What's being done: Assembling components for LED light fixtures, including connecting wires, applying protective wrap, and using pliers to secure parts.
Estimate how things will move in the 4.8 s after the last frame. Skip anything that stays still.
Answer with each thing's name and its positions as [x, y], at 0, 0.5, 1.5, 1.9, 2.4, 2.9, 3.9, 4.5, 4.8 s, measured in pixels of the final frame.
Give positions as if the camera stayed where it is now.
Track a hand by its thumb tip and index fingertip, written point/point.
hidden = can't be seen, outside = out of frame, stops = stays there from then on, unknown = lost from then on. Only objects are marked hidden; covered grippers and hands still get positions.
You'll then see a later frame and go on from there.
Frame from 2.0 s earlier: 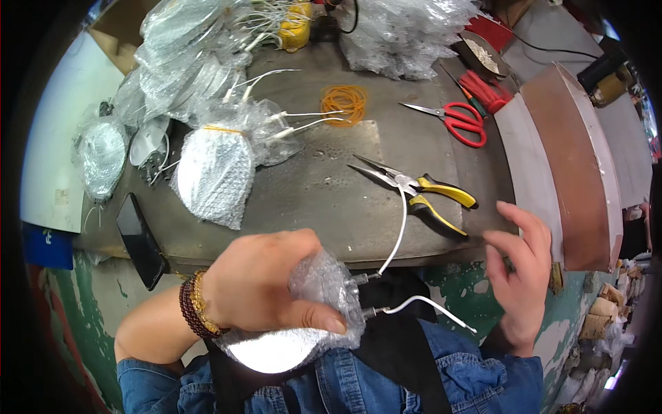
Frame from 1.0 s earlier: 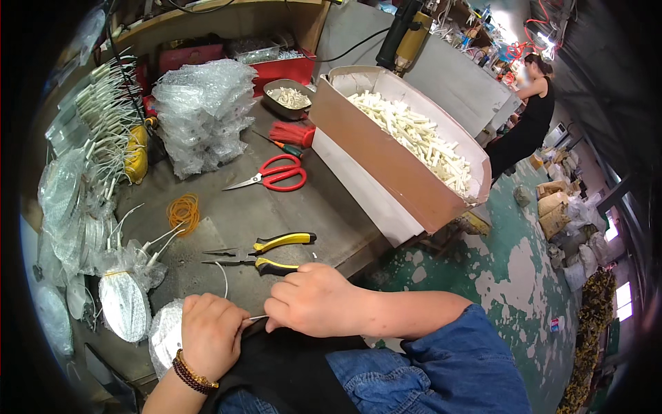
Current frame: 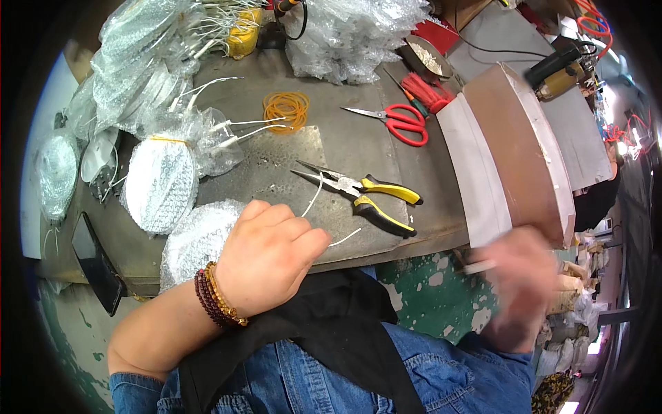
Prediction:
bubble-wrapped round metal fixture with two white wires: [207, 246] [210, 243] [221, 259] [222, 259] [223, 250] [202, 242] [206, 241] [224, 254] [221, 251]
short white wire sleeve: [479, 267] [382, 231] [290, 257] [289, 256] [290, 250] hidden hidden [299, 254] [298, 254]
short white wire sleeve: hidden hidden hidden hidden hidden [420, 251] [389, 226] [311, 224] [301, 229]
left hand: [311, 255]/[318, 249] [315, 257]/[319, 251] [253, 285]/[264, 249] [246, 281]/[252, 252] [294, 221]/[289, 216] [332, 224]/[327, 218] [340, 232]/[318, 229] [280, 277]/[267, 217] [282, 276]/[268, 218]
right hand: [501, 255]/[501, 240] [388, 236]/[388, 224] [313, 266]/[312, 257] [373, 268]/[387, 262] [549, 190]/[549, 182] [427, 241]/[428, 228] [390, 228]/[400, 218] [333, 232]/[330, 228] [317, 238]/[319, 232]

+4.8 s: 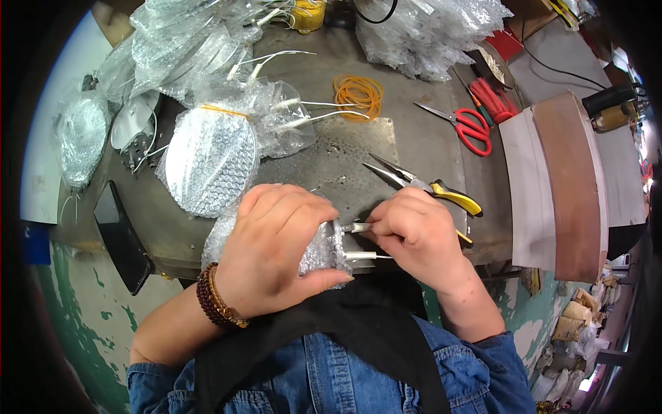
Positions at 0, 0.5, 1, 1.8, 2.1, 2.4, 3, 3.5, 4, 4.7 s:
bubble-wrapped round metal fixture with two white wires: [274, 244] [275, 246] [210, 304] [159, 329] [170, 326] [207, 311] [312, 282] [311, 326] [312, 301] [232, 168]
short white wire sleeve: [360, 255] [361, 256] [199, 342] [96, 338] [101, 332] [116, 271] [344, 248] [306, 308] [330, 243] [293, 238]
short white wire sleeve: [361, 227] [350, 227] [179, 261] [90, 293] [98, 287] [135, 226] [387, 263] [354, 303] [370, 253] [331, 242]
yellow and black needle-nose pliers: [422, 189] [422, 189] [436, 171] stops
orange rubber band: hidden hidden hidden [367, 110] [391, 97] [391, 134] [395, 272] [297, 235] [217, 279] [268, 289]
left hand: [337, 275]/[332, 215] [343, 281]/[338, 209] [281, 345]/[192, 147] [140, 388]/[93, 216] [144, 375]/[101, 206] [150, 339]/[166, 151] [170, 211]/[278, 110] [279, 170]/[244, 97] [220, 258]/[157, 164] [284, 256]/[282, 208]
right hand: [375, 237]/[381, 232] [376, 240]/[377, 227] [449, 187]/[456, 169] [377, 116]/[380, 109] [401, 84]/[403, 84] [404, 136]/[394, 124] [319, 315]/[330, 184] [320, 345]/[288, 217] [321, 303]/[311, 233] [300, 280]/[301, 264]

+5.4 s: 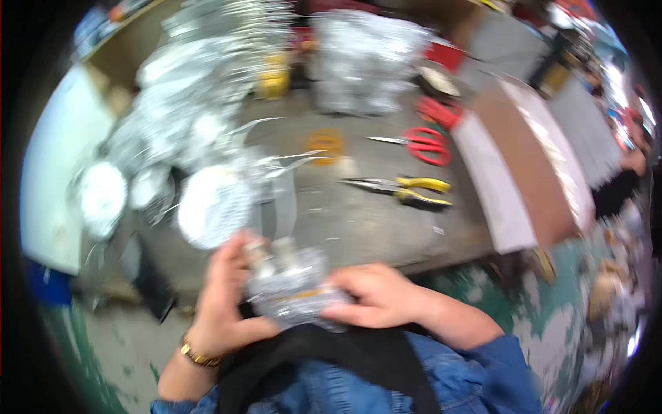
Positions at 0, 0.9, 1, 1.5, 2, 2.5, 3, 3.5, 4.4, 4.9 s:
bubble-wrapped round metal fixture with two white wires: [295, 293] [215, 201] [204, 197] stops
orange rubber band: [300, 295] [185, 182] [180, 186] stops
left hand: [282, 332]/[243, 236] [240, 256]/[195, 203] [239, 257]/[197, 201] [142, 216]/[137, 204] [124, 107]/[116, 118] [131, 130]/[123, 133] [135, 121]/[139, 123] [138, 115]/[147, 124] [138, 120]/[149, 121] [124, 137]/[136, 131]
right hand: [326, 317]/[326, 294] [324, 285]/[320, 275] [324, 286]/[320, 277] [326, 285]/[323, 278] [327, 280]/[325, 274] [330, 282]/[323, 274] [335, 286]/[322, 274] [335, 285]/[323, 272] [330, 276]/[324, 266] [331, 269]/[328, 262]

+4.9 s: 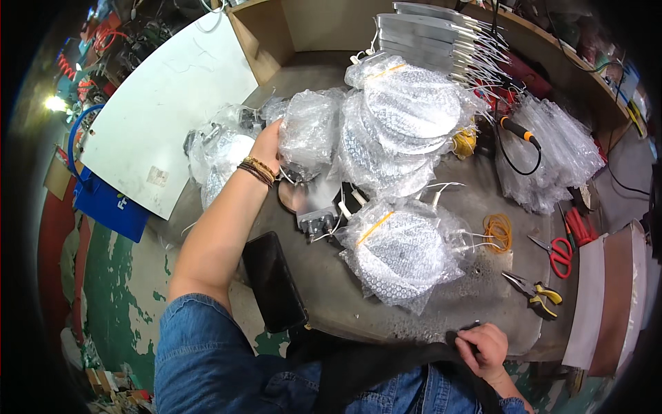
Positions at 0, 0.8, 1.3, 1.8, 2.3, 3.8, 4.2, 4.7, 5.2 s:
bunch of metal fixtures in loose bubble wrap: [308, 131] [315, 121] [299, 122] [195, 190] [289, 303] [465, 362] [457, 324] [445, 326] [437, 323]
left hand: [286, 116]/[301, 116] [317, 110]/[328, 110] [268, 116]/[278, 115] [191, 223]/[203, 201] [200, 292]/[232, 251] [421, 323]/[433, 298] [476, 314]/[472, 295] [480, 326]/[470, 286] [374, 303]/[410, 265]
right hand: [458, 340]/[463, 335] [460, 339]/[463, 335] [460, 339]/[464, 334] [438, 347]/[439, 332] [399, 318]/[391, 299] [491, 394]/[501, 352] [457, 402]/[449, 360] [478, 369]/[507, 324] [480, 366]/[510, 320]

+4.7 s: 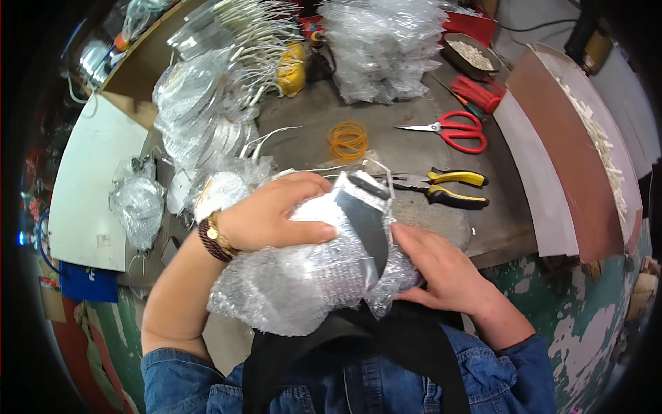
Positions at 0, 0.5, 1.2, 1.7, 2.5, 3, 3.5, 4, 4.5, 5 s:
bubble-wrapped round metal fixture with two white wires: [225, 191] [225, 191] [220, 194] [212, 208] stops
bunch of metal fixtures in loose bubble wrap: [321, 259] [345, 262] [377, 256] [327, 261] [300, 253] [270, 268] [251, 265] [273, 282] [303, 267] [318, 269]
left hand: [331, 245]/[325, 207] [251, 260]/[249, 212] [263, 239]/[273, 223] [215, 248]/[224, 233] [269, 271]/[247, 204] [242, 254]/[230, 208] [237, 226]/[238, 183] [254, 237]/[257, 216] [301, 232]/[301, 214] [322, 280]/[326, 189]
right hand: [398, 297]/[391, 232] [414, 292]/[410, 227] [424, 277]/[424, 218] [403, 291]/[393, 228] [315, 190]/[324, 167] [289, 187]/[284, 138] [262, 195]/[262, 141] [387, 212]/[361, 184] [366, 263]/[372, 245] [353, 261]/[355, 244]

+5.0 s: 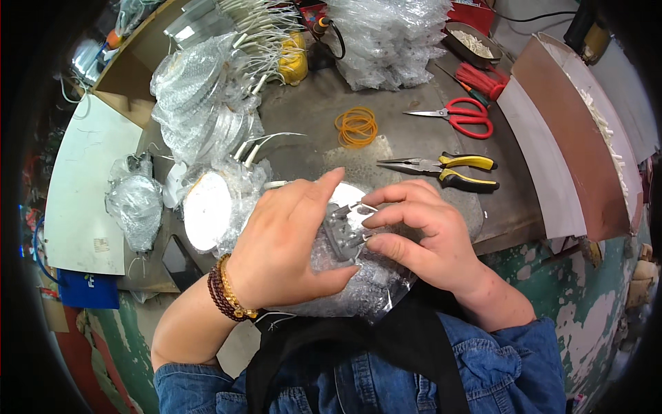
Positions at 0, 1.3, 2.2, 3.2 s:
bunch of metal fixtures in loose bubble wrap: [336, 259] [357, 253] [355, 266] [351, 261]
left hand: [339, 271]/[343, 174] [331, 280]/[372, 186] [393, 217]/[384, 212] [401, 221]/[399, 212]
right hand: [373, 248]/[374, 231] [426, 248]/[429, 241] [600, 134]/[600, 130] [463, 196]/[469, 167]

